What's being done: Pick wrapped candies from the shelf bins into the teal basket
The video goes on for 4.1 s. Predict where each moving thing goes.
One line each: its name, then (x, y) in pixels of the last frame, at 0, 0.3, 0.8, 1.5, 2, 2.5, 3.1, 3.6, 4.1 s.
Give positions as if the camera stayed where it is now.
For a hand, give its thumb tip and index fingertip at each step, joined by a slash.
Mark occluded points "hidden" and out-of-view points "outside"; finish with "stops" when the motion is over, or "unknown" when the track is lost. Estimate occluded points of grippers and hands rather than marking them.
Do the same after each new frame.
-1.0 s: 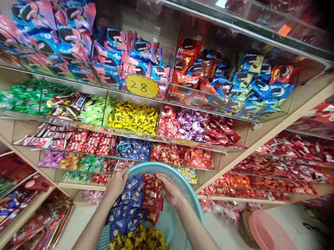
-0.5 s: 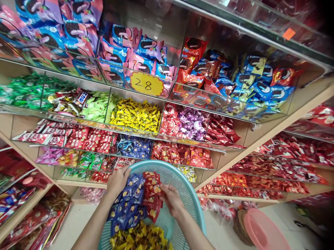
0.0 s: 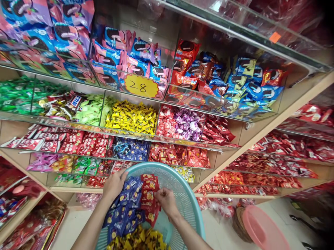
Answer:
red candy packet: hidden hidden hidden hidden (173, 159) (167, 188) (149, 225) (148, 221) (147, 218)
right hand: (154, 192)/(158, 197) (165, 176)/(165, 180) (160, 158)/(167, 160) unknown

